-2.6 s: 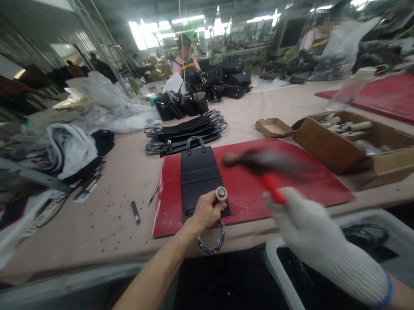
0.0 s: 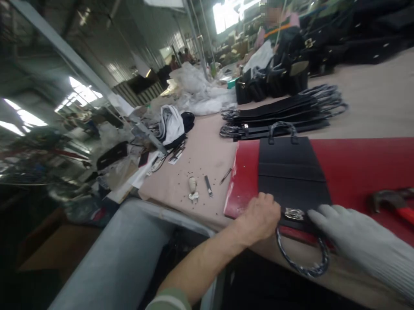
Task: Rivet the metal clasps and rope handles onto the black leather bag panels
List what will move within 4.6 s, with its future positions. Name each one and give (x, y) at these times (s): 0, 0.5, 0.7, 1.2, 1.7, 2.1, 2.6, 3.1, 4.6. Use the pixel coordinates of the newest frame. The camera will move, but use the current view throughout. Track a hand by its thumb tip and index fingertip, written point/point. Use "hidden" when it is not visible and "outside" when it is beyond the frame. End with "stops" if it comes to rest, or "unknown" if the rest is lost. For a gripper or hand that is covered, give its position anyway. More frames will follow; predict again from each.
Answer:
flat steel chisel: (208, 186) (208, 186) (208, 186) (208, 186) (208, 186) (208, 186) (208, 186) (210, 186) (264, 203)
left hand: (273, 212)/(273, 210) (285, 210)/(283, 211) (266, 212)/(275, 219) (264, 218)/(277, 220) (270, 224)/(284, 224) (274, 225)/(284, 221) (234, 186)/(238, 183) (213, 186)/(209, 188) (273, 208)/(269, 203)

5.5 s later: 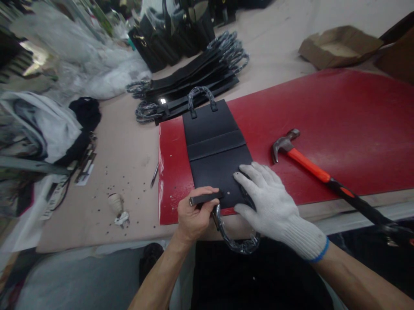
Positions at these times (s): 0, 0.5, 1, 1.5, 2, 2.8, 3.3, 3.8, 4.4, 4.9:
flat steel chisel: (206, 198) (206, 200) (207, 201) (208, 201) (210, 201) (213, 195) (215, 193) stops
left hand: (215, 198)/(213, 194) (215, 199)/(213, 195) (217, 199)/(216, 196) (218, 199)/(216, 196) (218, 199)/(218, 197) (219, 195)/(220, 192) stops

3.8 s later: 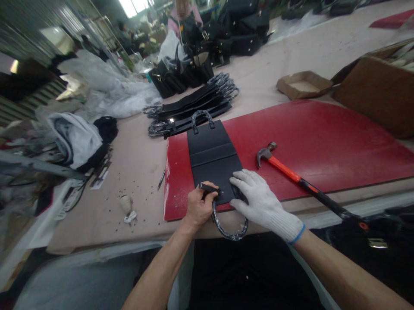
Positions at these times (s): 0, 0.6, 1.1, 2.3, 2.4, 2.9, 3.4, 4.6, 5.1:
claw hammer with orange and black handle: (299, 180) (299, 180) (299, 180) (296, 178) (297, 178) (280, 190) (254, 195) (252, 177) (252, 180)
flat steel chisel: (209, 188) (210, 187) (210, 188) (212, 186) (210, 185) (212, 185) (214, 187) (213, 192) (213, 197)
right hand: (235, 198)/(231, 181) (234, 198)/(231, 180) (234, 198)/(231, 180) (297, 181)/(299, 183) (299, 180)/(298, 182) (270, 189)/(271, 196) (259, 193)/(264, 199) (241, 179)/(247, 183) (242, 179)/(249, 183)

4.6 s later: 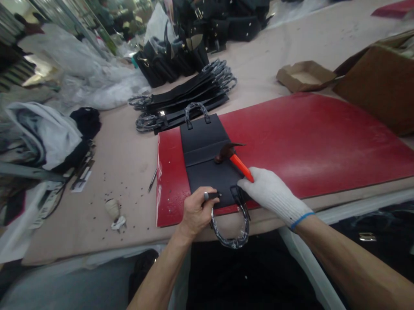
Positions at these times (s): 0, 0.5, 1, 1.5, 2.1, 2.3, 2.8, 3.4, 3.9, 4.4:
claw hammer with orange and black handle: (252, 178) (251, 180) (251, 180) (251, 180) (251, 180) (251, 180) (251, 181) (253, 178) (290, 188) (292, 215)
flat steel chisel: (211, 196) (210, 198) (202, 190) (204, 188) (209, 186) (211, 185) (216, 188) (218, 191) (218, 193) (219, 194)
left hand: (216, 197)/(217, 194) (215, 198)/(218, 197) (208, 194)/(209, 191) (210, 193)/(212, 190) (214, 191)/(215, 189) (215, 191)/(217, 188) (218, 192)/(221, 190) (220, 192)/(223, 189) stops
right hand: (240, 180)/(246, 184) (241, 180)/(248, 184) (241, 180)/(248, 185) (240, 180)/(248, 185) (241, 180)/(248, 184) (241, 180)/(248, 184) (241, 179)/(248, 183) (242, 178)/(249, 185) (266, 182)/(278, 189) (281, 203)/(293, 212)

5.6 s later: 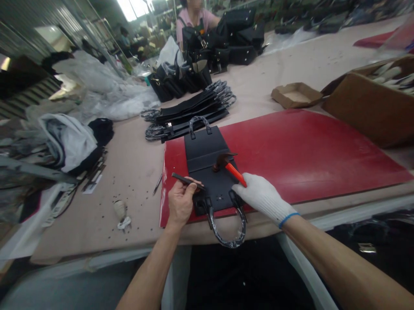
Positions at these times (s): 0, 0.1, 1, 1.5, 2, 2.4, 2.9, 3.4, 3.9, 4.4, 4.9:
claw hammer with orange and black handle: (245, 183) (244, 184) (246, 183) (246, 183) (245, 183) (245, 185) (246, 183) (262, 197) (266, 198) (272, 190) (277, 183)
flat steel chisel: (187, 180) (178, 185) (152, 199) (140, 205) stops
thin metal hole punch: (158, 184) (158, 184) (158, 184) (153, 178) (205, 188) (212, 189) (217, 193) (219, 191) (219, 193) (221, 191) (186, 184)
left hand: (196, 182)/(194, 182) (187, 185)/(184, 185) (145, 190)/(145, 192) (156, 182)/(152, 184) (209, 185)/(205, 185) (214, 188)/(214, 189) (218, 194)/(223, 195) (219, 193)/(224, 194) (220, 194)/(224, 194) (225, 193)/(228, 194) (195, 172)/(199, 175)
right hand: (236, 184)/(242, 187) (236, 185)/(242, 187) (235, 182)/(242, 187) (235, 184)/(241, 186) (235, 183)/(243, 187) (236, 184)/(243, 186) (236, 183)/(242, 187) (259, 198)/(267, 204) (262, 204)/(267, 206) unknown

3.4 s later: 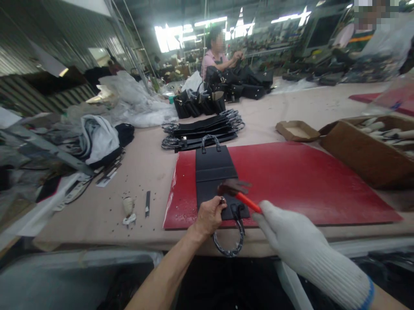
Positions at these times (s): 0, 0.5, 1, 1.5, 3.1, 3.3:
claw hammer with orange and black handle: (261, 210) (264, 214) (269, 208) (275, 203) hidden hidden
black leather bag panel with rope handles: (217, 178) (217, 178) (217, 178) (218, 182) (138, 252) outside
thin metal hole punch: (223, 201) (222, 204) (224, 202) (195, 190) hidden (127, 217)
left hand: (222, 204)/(226, 205) (223, 204)/(226, 206) (227, 205)/(229, 206) (205, 180)/(207, 185) (91, 265)/(113, 246) outside
right hand: (258, 209)/(265, 216) (260, 217)/(264, 220) unknown

